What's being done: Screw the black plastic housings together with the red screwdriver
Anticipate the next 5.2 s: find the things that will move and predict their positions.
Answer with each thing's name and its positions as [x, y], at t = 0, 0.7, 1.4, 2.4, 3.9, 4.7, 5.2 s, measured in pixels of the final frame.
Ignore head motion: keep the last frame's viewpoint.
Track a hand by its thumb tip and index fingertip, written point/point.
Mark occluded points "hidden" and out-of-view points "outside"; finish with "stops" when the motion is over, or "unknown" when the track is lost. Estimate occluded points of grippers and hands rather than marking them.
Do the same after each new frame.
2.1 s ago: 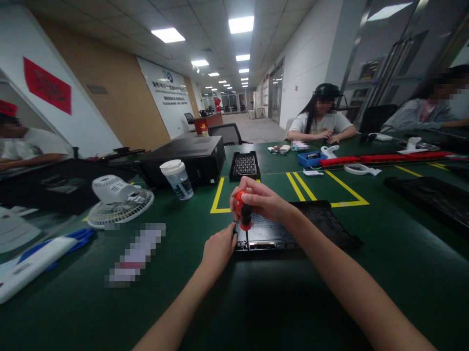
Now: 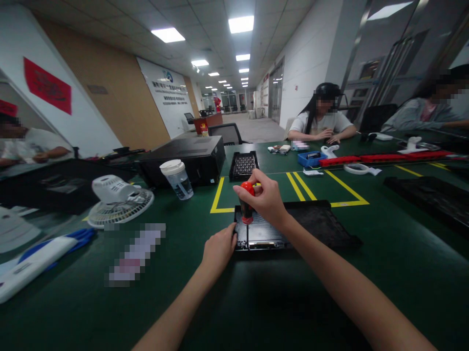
right hand: [237, 190]/[252, 190] [231, 194]/[248, 195] [228, 196]/[228, 197] [243, 191]/[234, 204] [241, 195]/[237, 195] [238, 196]/[241, 193] [236, 196]/[243, 193]

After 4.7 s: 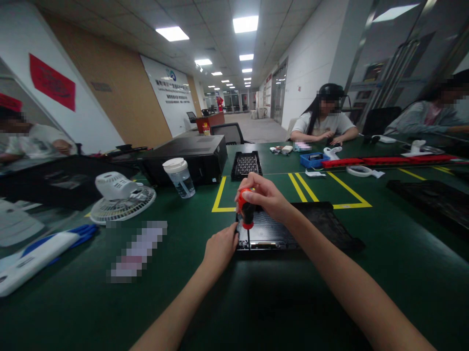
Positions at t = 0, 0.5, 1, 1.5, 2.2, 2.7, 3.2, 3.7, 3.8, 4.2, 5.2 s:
right hand: [245, 195]/[247, 193] [242, 195]/[249, 193] [240, 195]/[250, 194] [239, 193]/[252, 194] [238, 190]/[255, 197] [239, 191]/[257, 199] [239, 192]/[255, 198] [242, 186]/[239, 181] [242, 187]/[236, 180] [243, 195]/[247, 196] [247, 187]/[235, 199]

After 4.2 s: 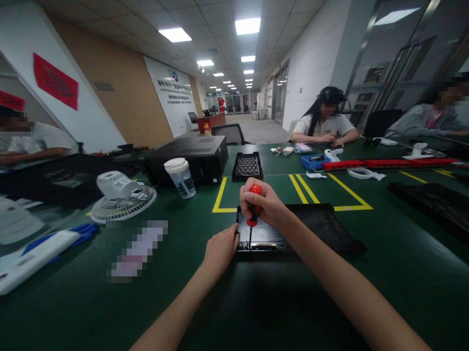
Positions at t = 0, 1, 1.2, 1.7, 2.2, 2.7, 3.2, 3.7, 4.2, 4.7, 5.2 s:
right hand: [245, 196]/[248, 197] [248, 189]/[237, 201] [250, 187]/[238, 197] [249, 190]/[240, 194] [248, 193]/[247, 194] [249, 195]/[249, 195] [248, 195]/[254, 193] [245, 197]/[255, 193] [242, 198]/[254, 195] [238, 197]/[252, 195] [237, 193]/[256, 194]

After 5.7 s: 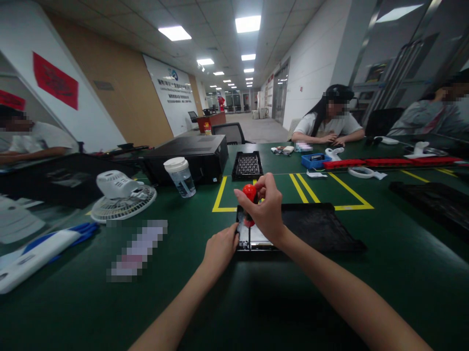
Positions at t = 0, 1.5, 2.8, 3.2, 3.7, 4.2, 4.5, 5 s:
right hand: [238, 192]/[257, 192] [235, 203]/[230, 198] [244, 189]/[233, 199] [246, 188]/[237, 197] [248, 190]/[241, 193] [248, 191]/[243, 192] [248, 191]/[247, 192] [248, 191]/[250, 192]

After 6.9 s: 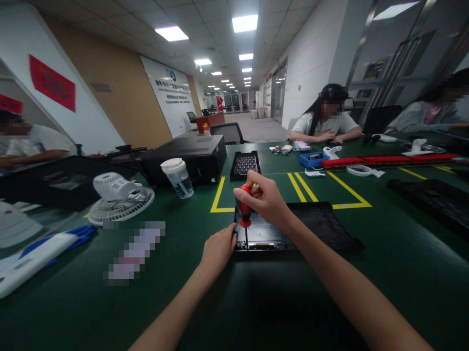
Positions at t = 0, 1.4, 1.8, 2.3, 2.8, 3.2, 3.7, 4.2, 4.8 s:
right hand: [235, 194]/[252, 195] [238, 188]/[251, 198] [237, 189]/[251, 198] [240, 185]/[250, 185] [243, 186]/[243, 192] [246, 186]/[235, 196] [245, 187]/[235, 198] [243, 191]/[233, 199] [241, 193]/[233, 196]

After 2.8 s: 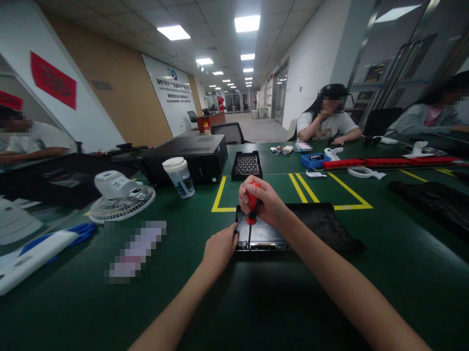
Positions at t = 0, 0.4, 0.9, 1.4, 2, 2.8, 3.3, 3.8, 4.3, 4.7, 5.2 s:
right hand: [248, 186]/[247, 192] [251, 186]/[241, 196] [250, 187]/[240, 198] [248, 191]/[238, 198] [246, 193]/[238, 196] [243, 194]/[243, 194] [243, 195]/[245, 193] [241, 197]/[249, 193] [238, 195]/[251, 195] [239, 190]/[255, 195] [242, 188]/[259, 194]

